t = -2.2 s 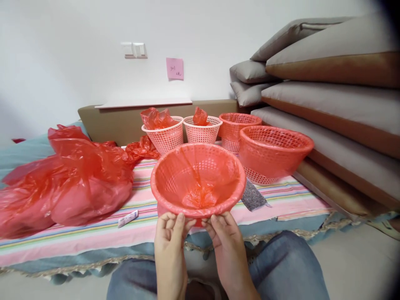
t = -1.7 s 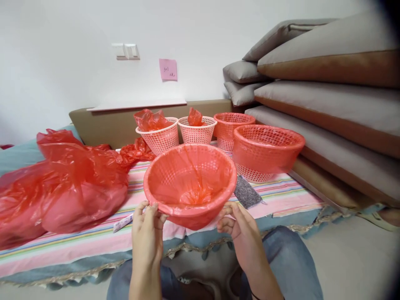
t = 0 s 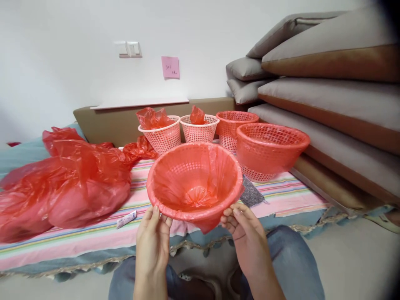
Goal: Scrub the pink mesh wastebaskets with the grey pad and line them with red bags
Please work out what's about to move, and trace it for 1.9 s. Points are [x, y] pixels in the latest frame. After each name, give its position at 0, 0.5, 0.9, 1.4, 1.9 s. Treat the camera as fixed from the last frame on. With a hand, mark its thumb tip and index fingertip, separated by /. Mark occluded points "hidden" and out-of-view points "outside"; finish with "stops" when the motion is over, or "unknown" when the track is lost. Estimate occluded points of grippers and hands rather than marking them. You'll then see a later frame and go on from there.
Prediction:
left hand: [163, 202]/[161, 201] [195, 218]/[191, 218] [196, 209]/[194, 210] [179, 212]/[176, 210] [175, 217]/[171, 220]
right hand: [233, 209]/[230, 210] [217, 212]/[214, 210] [219, 211]/[217, 209] [235, 207]/[235, 203] [237, 205]/[233, 206]

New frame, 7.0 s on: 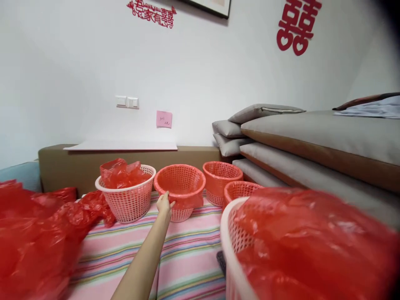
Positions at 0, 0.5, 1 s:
red mesh wastebasket with red liner: [180, 190] [182, 183] [183, 177]
left hand: [166, 189]/[166, 189] [174, 176]/[173, 177] unknown

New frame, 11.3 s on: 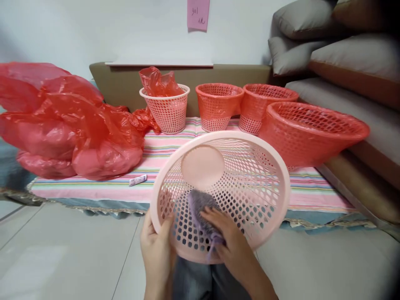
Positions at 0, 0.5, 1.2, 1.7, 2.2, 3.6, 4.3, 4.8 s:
grey scrubbing pad: [204, 213] [198, 219] [197, 219] [215, 210] [199, 198] [203, 197] [199, 189] [199, 192]
left hand: [172, 209]/[161, 195] [177, 209]/[165, 197] [174, 213]/[167, 206] stops
right hand: [213, 241]/[200, 214] [189, 217]/[195, 195] [194, 224]/[191, 199] [209, 203]/[201, 182] [189, 185]/[190, 178] [201, 184]/[197, 179] [190, 190]/[196, 188] [196, 198]/[196, 192]

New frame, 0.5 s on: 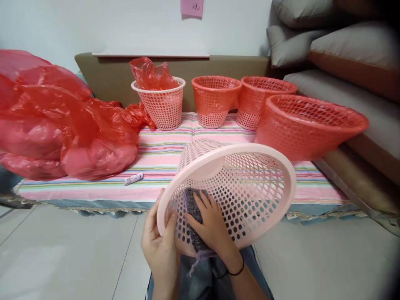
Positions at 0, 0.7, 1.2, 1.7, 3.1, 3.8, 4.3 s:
grey scrubbing pad: [197, 217] [195, 216] [214, 207] [197, 195] [201, 194] [197, 186] [196, 189]
left hand: [174, 209]/[161, 197] [172, 213]/[163, 206] stops
right hand: [187, 215]/[193, 193] [193, 222]/[188, 197] [207, 201]/[199, 179] [186, 182]/[187, 174] [199, 181]/[194, 176] [188, 188]/[194, 185] [193, 195]/[193, 189]

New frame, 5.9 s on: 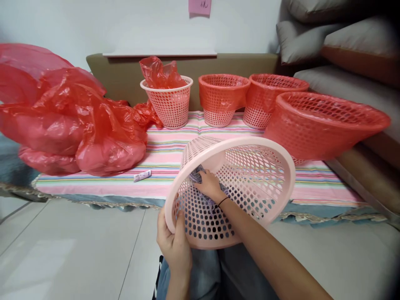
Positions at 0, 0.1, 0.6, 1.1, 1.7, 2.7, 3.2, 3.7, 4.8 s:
pink mesh wastebasket: [228, 190] [231, 190] [229, 192] [234, 193] [232, 193] [243, 157] [236, 147] [238, 167] [233, 200]
grey scrubbing pad: [200, 179] [200, 179] [205, 212] [205, 207] [206, 202] [210, 164] [211, 151] [209, 172] [210, 196]
left hand: [181, 208]/[170, 198] [182, 209]/[172, 198] [181, 211]/[172, 201] [185, 209]/[179, 200] [182, 210]/[173, 202] [205, 141]/[210, 130] [205, 135]/[210, 132] [198, 160]/[195, 152] [117, 274]/[116, 230]
right hand: [195, 182]/[198, 175] [197, 183]/[198, 175] [211, 224]/[202, 214] unknown

